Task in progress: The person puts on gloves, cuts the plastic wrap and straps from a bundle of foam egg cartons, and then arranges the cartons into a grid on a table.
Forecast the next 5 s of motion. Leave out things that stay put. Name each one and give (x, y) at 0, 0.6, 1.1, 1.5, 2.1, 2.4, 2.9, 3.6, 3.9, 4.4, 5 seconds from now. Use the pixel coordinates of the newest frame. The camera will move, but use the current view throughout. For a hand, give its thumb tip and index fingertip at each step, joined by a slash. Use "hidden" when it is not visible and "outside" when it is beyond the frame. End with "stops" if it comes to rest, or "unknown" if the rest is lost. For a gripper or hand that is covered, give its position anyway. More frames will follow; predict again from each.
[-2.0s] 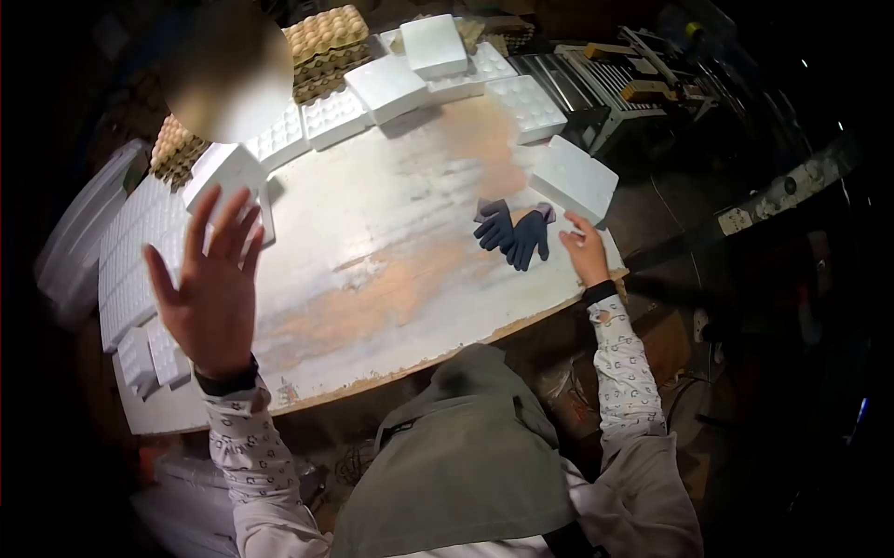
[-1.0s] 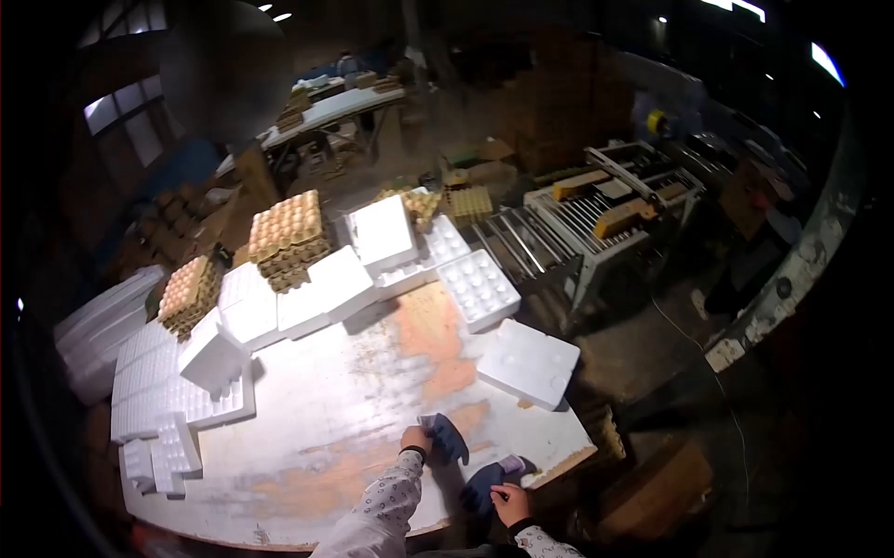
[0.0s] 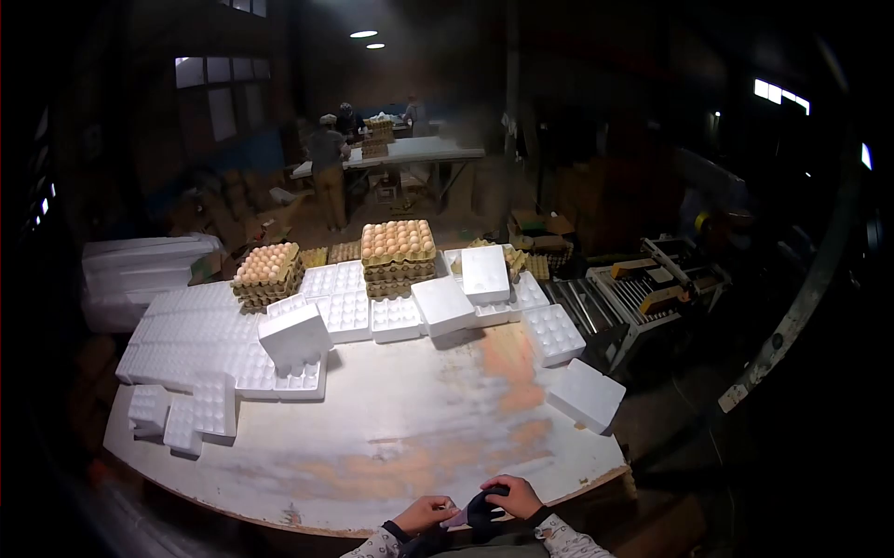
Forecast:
purple and navy work glove: (483, 508) (458, 504) (544, 455) (536, 459) (502, 490) (469, 480) (476, 508) (472, 486) (484, 472) hidden hidden
purple and navy work glove: (453, 519) (431, 475) (453, 496) (465, 503) (450, 527) (436, 514) (449, 534) (420, 511) (451, 489) hidden hidden
left hand: (455, 505)/(451, 516) (403, 473)/(405, 477) (466, 464)/(471, 455) (485, 477)/(500, 450) (459, 477)/(473, 491) (447, 477)/(451, 483) (461, 505)/(460, 507) (474, 501)/(477, 485) (506, 504)/(505, 494) (483, 491)/(475, 485) (503, 517)/(497, 516)
right hand: (486, 499)/(484, 488) (472, 508)/(471, 493) (582, 458)/(568, 451) (578, 462)/(561, 454) (522, 485)/(519, 479) (528, 476)/(544, 468) (476, 514)/(476, 516) (481, 488)/(470, 484) (485, 450)/(475, 443) (496, 429)/(492, 413) (550, 419)/(526, 406)

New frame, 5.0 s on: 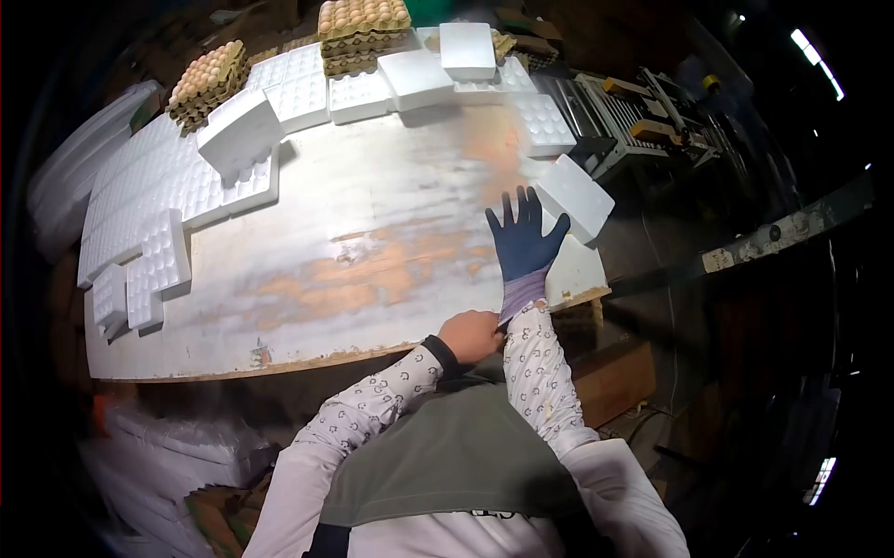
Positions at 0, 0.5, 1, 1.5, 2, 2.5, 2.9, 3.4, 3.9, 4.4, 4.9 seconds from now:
purple and navy work glove: hidden (442, 281) (464, 316) (396, 330) (323, 430) (301, 498) (225, 515) hidden hidden hidden hidden
left hand: (502, 334)/(491, 331) (509, 307)/(514, 287) (523, 338)/(518, 330) (392, 299)/(394, 298) (317, 430)/(306, 433) (292, 497)/(295, 498) (210, 514)/(203, 496) (166, 500)/(155, 480) (95, 456)/(93, 435) (91, 415)/(94, 400) (121, 464)/(123, 461)
right hand: (560, 211)/(532, 190) (478, 234)/(463, 255) (482, 240)/(469, 245) (426, 304)/(424, 304) (329, 434)/(325, 431) (312, 494)/(301, 485) (255, 529)/(247, 527) (153, 483)/(158, 475) (110, 450)/(101, 433) (95, 419)/(94, 416) (123, 470)/(124, 467)

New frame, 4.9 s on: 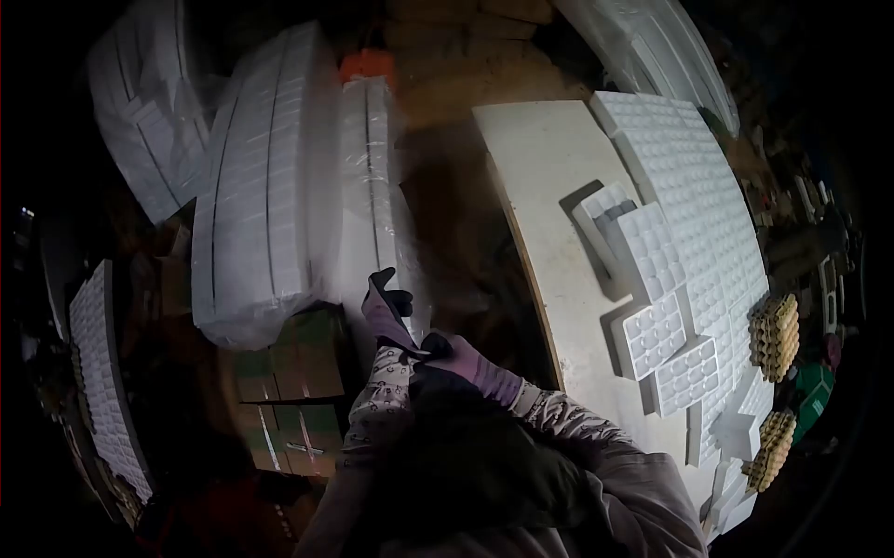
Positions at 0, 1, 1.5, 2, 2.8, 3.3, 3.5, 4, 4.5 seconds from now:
plastic-wrapped bundle of foam egg cartons: (374, 212) (374, 212) (374, 212) (374, 212) (374, 212) (374, 212) (374, 212) (374, 207) (374, 230)
left hand: (388, 278)/(392, 272) (274, 284)/(293, 257) (365, 302)/(365, 301) (379, 326)/(380, 328) (373, 300)/(379, 305) (392, 323)/(396, 327) (404, 281)/(400, 279) (368, 282)/(361, 278) (381, 262)/(371, 256)
right hand: (419, 365)/(420, 351) (340, 351)/(338, 335) (591, 308)/(612, 313) (619, 339)/(611, 330) (420, 297)/(406, 273) (411, 243)/(418, 226) (406, 249)/(409, 243) (356, 289)/(356, 299) (368, 340)/(365, 351)

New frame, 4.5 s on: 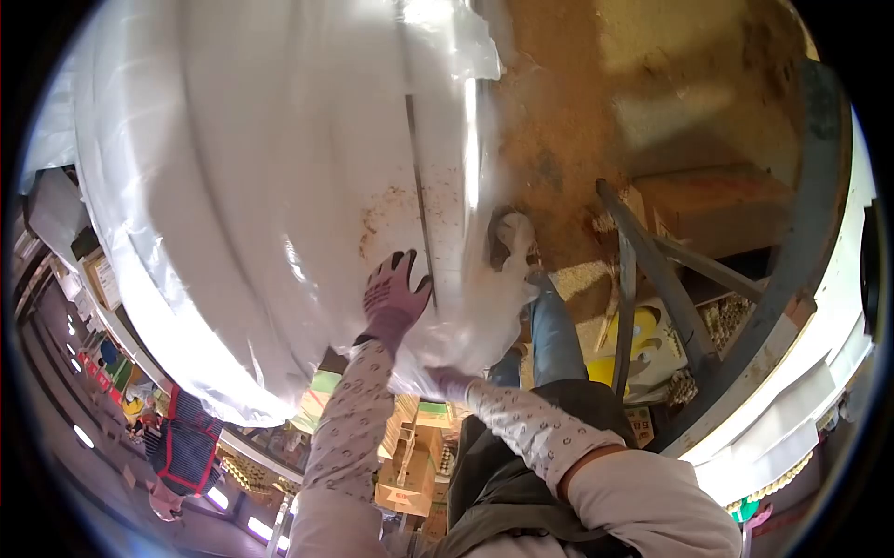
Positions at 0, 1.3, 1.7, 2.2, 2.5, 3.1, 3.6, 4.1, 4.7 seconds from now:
plastic-wrapped bundle of foam egg cartons: (412, 188) (417, 191) (425, 165) (373, 116) (321, 92) hidden (101, 443) (118, 429) (150, 475)
left hand: (430, 283)/(408, 249) (396, 286)/(388, 261) (414, 339)/(421, 311) (441, 536)/(439, 521) outside unknown
right hand: (408, 384)/(403, 382) (496, 185)/(476, 206) (509, 209)/(509, 214) (534, 273)/(533, 263) (519, 303)/(519, 286) outside unknown

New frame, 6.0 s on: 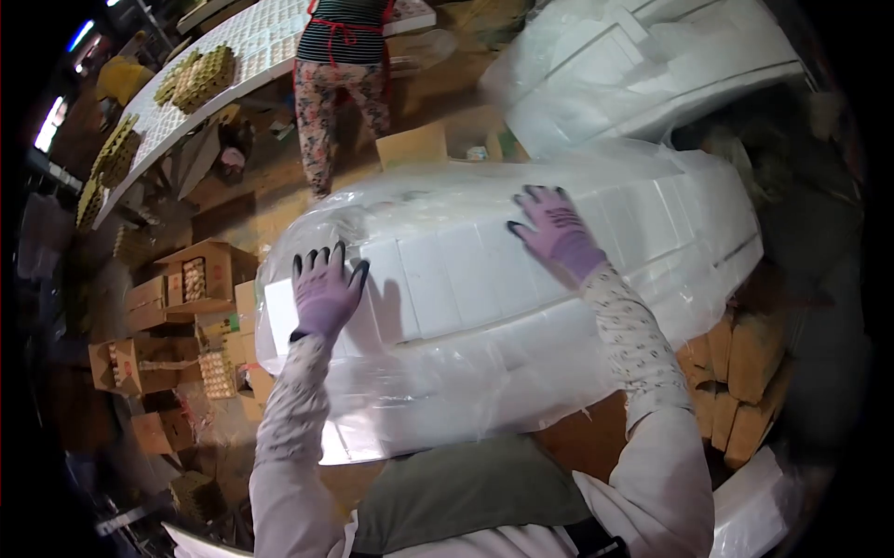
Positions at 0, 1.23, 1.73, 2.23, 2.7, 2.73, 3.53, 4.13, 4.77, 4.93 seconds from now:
small stack of white foam egg cartons: (352, 304) (402, 289) (388, 287) (414, 260) (409, 249) (406, 248) (398, 294) (392, 297) (386, 300) (392, 321)
left hand: (354, 266)/(331, 246) (391, 289)/(393, 278) (371, 299)/(388, 284) (385, 258)/(417, 234) (388, 252)/(416, 237) (386, 253)/(413, 239) (390, 288)/(377, 265) (417, 389)/(403, 346) (413, 376)/(406, 349) (384, 406)/(406, 369)
right hand: (519, 226)/(525, 196) (486, 238)/(505, 193) (703, 245)/(716, 247) (730, 245)/(728, 256) (727, 230)/(716, 249) (728, 230)/(717, 249) (752, 202)/(746, 202) (739, 194)/(724, 204) (662, 312)/(639, 278) (648, 434)/(630, 354)

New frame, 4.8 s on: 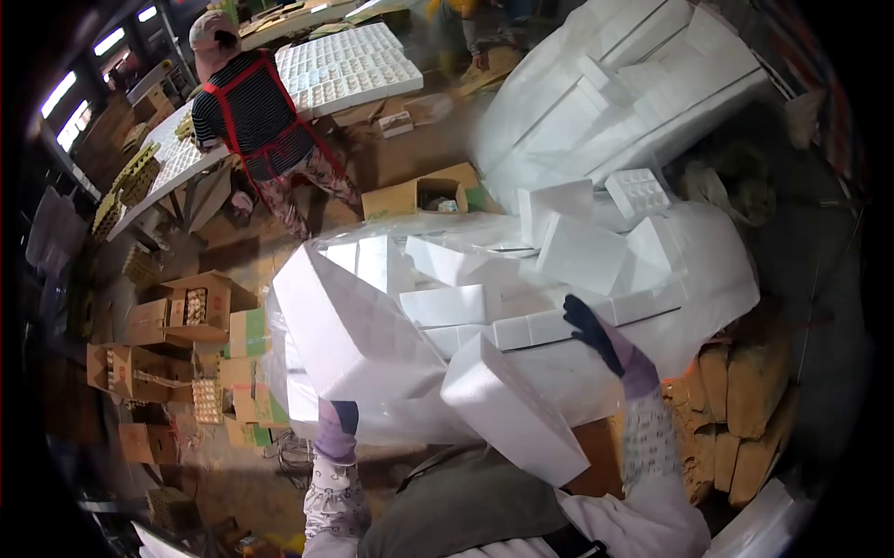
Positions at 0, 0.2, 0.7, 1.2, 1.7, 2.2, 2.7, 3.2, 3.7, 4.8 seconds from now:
small stack of white foam egg cartons: (349, 328) (353, 343) (335, 380) outside outside hidden hidden hidden hidden hidden
white foam egg carton: (510, 407) (512, 413) (541, 254) (253, 486) hidden hidden hidden hidden hidden hidden
white foam egg carton: (583, 254) (583, 254) hidden hidden hidden hidden (577, 252) (544, 210) (488, 229) hidden
white foam egg carton: (458, 262) (458, 262) (458, 262) (458, 262) (458, 262) (458, 262) (458, 262) (458, 262) (473, 277) hidden
left hand: (350, 381)/(347, 358) (316, 395)/(338, 368) (285, 396)/(302, 378) outside/(270, 552) outside (234, 446)/(224, 422) (469, 264)/(453, 232) (417, 307)/(397, 307) (509, 271)/(474, 255) unknown
right hand: (587, 329)/(570, 301) (562, 447)/(542, 366) (570, 286)/(565, 236) (304, 538)/(245, 515) outside (521, 317)/(538, 268) (593, 243)/(599, 219) (584, 210)/(578, 175) (512, 242)/(507, 206) outside

